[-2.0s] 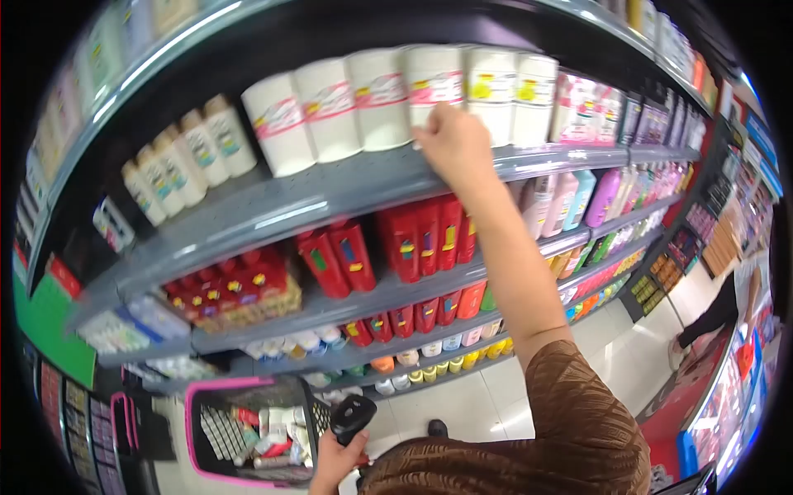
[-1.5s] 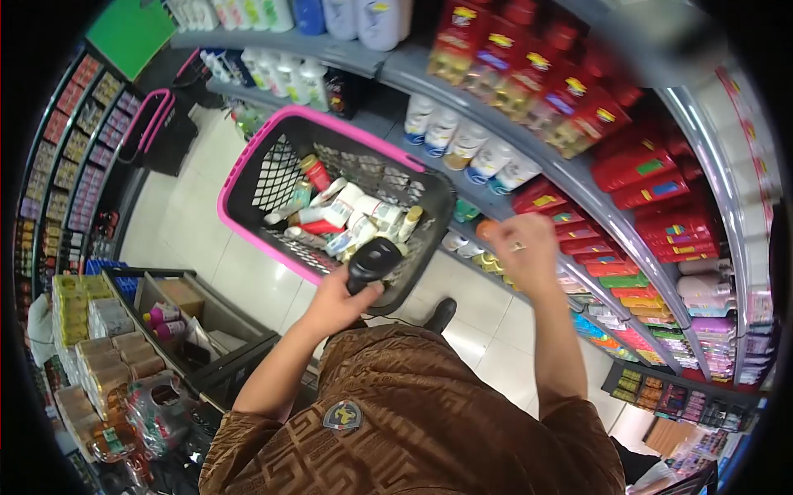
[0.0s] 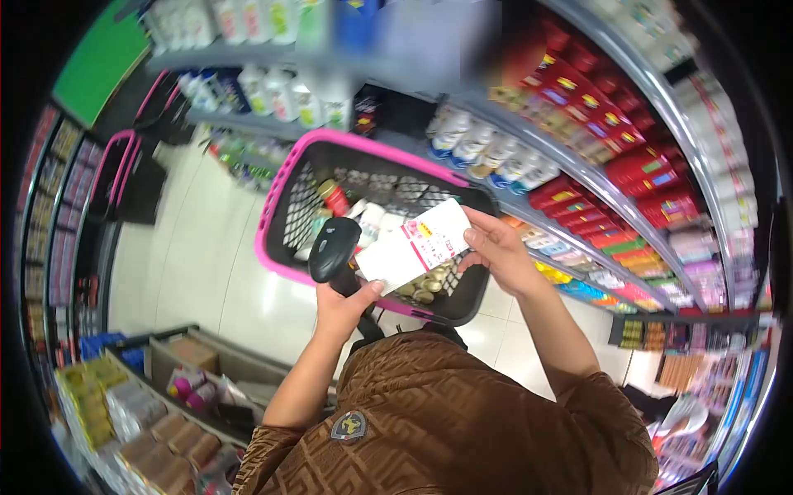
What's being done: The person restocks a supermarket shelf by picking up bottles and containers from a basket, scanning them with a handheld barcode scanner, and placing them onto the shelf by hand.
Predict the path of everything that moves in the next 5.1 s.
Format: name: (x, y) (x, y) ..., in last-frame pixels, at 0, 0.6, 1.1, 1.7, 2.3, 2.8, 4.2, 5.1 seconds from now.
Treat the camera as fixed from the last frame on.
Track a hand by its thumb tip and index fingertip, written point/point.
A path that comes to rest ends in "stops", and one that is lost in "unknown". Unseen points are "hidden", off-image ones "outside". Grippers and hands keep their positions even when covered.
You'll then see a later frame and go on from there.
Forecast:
black handheld barcode scanner: (335, 251) (531, 338) (589, 320) (609, 309) (596, 322) (582, 322) (586, 317) (513, 322)
white ribbed bottle with pink label: (414, 246) (583, 308) (644, 308) (686, 299) (747, 209) (740, 189) (737, 176) hidden
left hand: (376, 284)/(358, 258) (521, 362)/(533, 331) (585, 337)/(588, 314) (609, 328)/(607, 315) (595, 338)/(594, 323) (581, 340)/(578, 326) (583, 337)/(583, 324) (513, 343)/(503, 324)
right hand: (466, 232)/(453, 210) (593, 286)/(553, 267) (633, 294)/(602, 284) (674, 285)/(663, 267) (749, 198)/(757, 206) (735, 175)/(752, 189) (717, 175)/(717, 180) (545, 304)/(537, 288)

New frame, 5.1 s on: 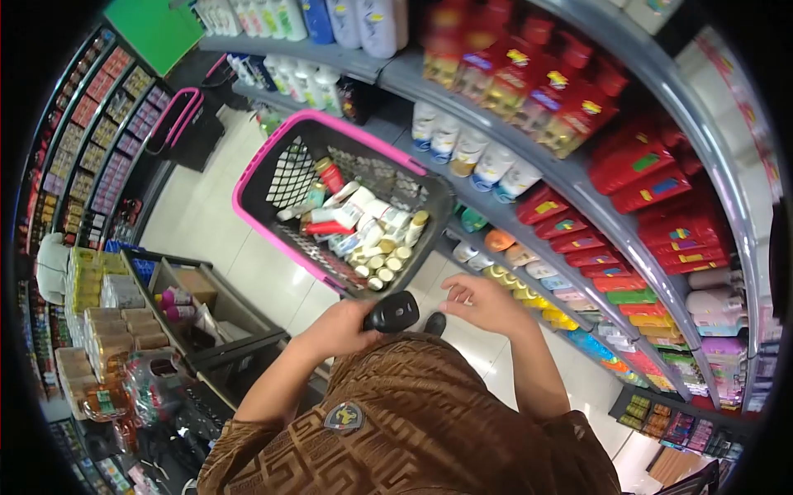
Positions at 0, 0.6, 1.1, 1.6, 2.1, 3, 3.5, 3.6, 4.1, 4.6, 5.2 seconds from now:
black handheld barcode scanner: (393, 313) (274, 265) (258, 244) (337, 229) (449, 294) (431, 246) (519, 261) (526, 261) (482, 294) (476, 303) (459, 289)
white ribbed bottle with pink label: (369, 230) (369, 230) (362, 233) (394, 223) (490, 272) (502, 282) (547, 306) (562, 307) hidden hidden hidden
left hand: (382, 336)/(382, 312) (264, 280)/(272, 265) (253, 261)/(260, 248) (335, 249)/(337, 220) (443, 310)/(450, 286) (460, 280)/(454, 266) (519, 272)/(526, 277) (526, 275)/(531, 281) (488, 326)/(485, 316) (482, 339)/(485, 316) (462, 323)/(462, 305)
right hand: (445, 310)/(447, 290) (360, 239)/(375, 232) (353, 232)/(366, 235) (405, 221)/(413, 217) (506, 284)/(512, 265) (532, 308)/(543, 285) (533, 361)/(617, 302) (553, 357)/(633, 304) unknown

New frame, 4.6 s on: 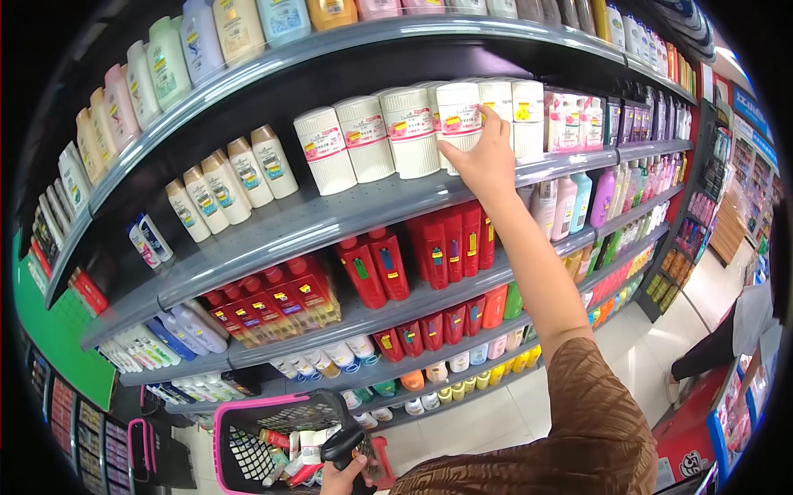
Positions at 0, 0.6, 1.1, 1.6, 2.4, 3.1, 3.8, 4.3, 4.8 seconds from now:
black handheld barcode scanner: (343, 445) (340, 445) (315, 477) outside outside (313, 467) (344, 451) (342, 443) (320, 447)
white ribbed bottle with pink label: hidden hidden hidden hidden (245, 467) (336, 444) (385, 427) (385, 418) (461, 298)
left hand: (367, 459)/(363, 447) (361, 460)/(355, 451) (326, 488)/(327, 486) outside outside (319, 487)/(319, 469) (346, 466)/(339, 448) (347, 458)/(341, 442) (335, 459)/(334, 456)
right hand: (444, 145)/(487, 109) (446, 159)/(482, 132) (343, 455)/(343, 450) (308, 474)/(307, 463) (244, 461)/(245, 456) (332, 419)/(311, 430) (384, 398)/(356, 416) (382, 391)/(354, 409) (456, 286)/(441, 267)

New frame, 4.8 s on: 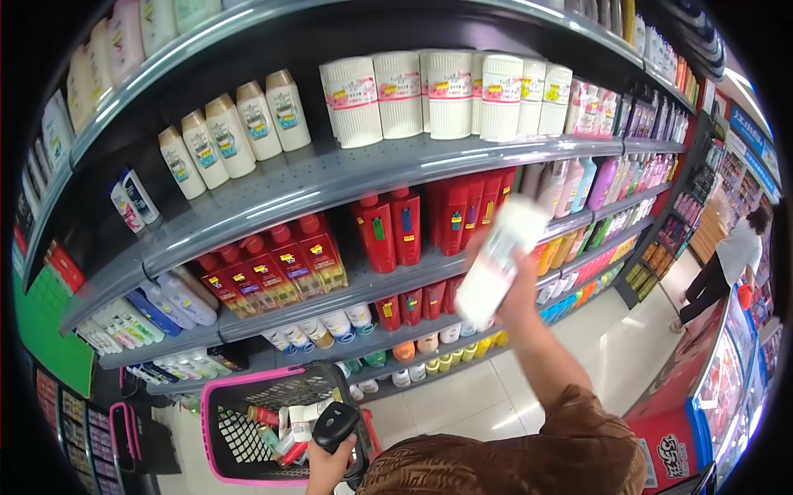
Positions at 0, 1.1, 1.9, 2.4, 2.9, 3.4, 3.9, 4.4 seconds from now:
black handheld barcode scanner: (335, 426) (348, 442) (348, 444) (351, 439) (354, 439) (347, 445) (306, 481) (226, 452)
white ribbed bottle with pink label: (502, 261) (453, 93) (457, 97) (457, 97) (457, 97) (457, 97) hidden hidden
left hand: (352, 438)/(350, 435) (368, 453)/(363, 442) (364, 455)/(358, 438) (369, 451)/(364, 445) (371, 452)/(366, 441) (364, 458)/(360, 451) outside/(304, 484) (223, 462)/(215, 449)
right hand: (507, 248)/(485, 229) (441, 117)/(472, 101) (449, 127)/(508, 94) (453, 128)/(509, 97) unknown

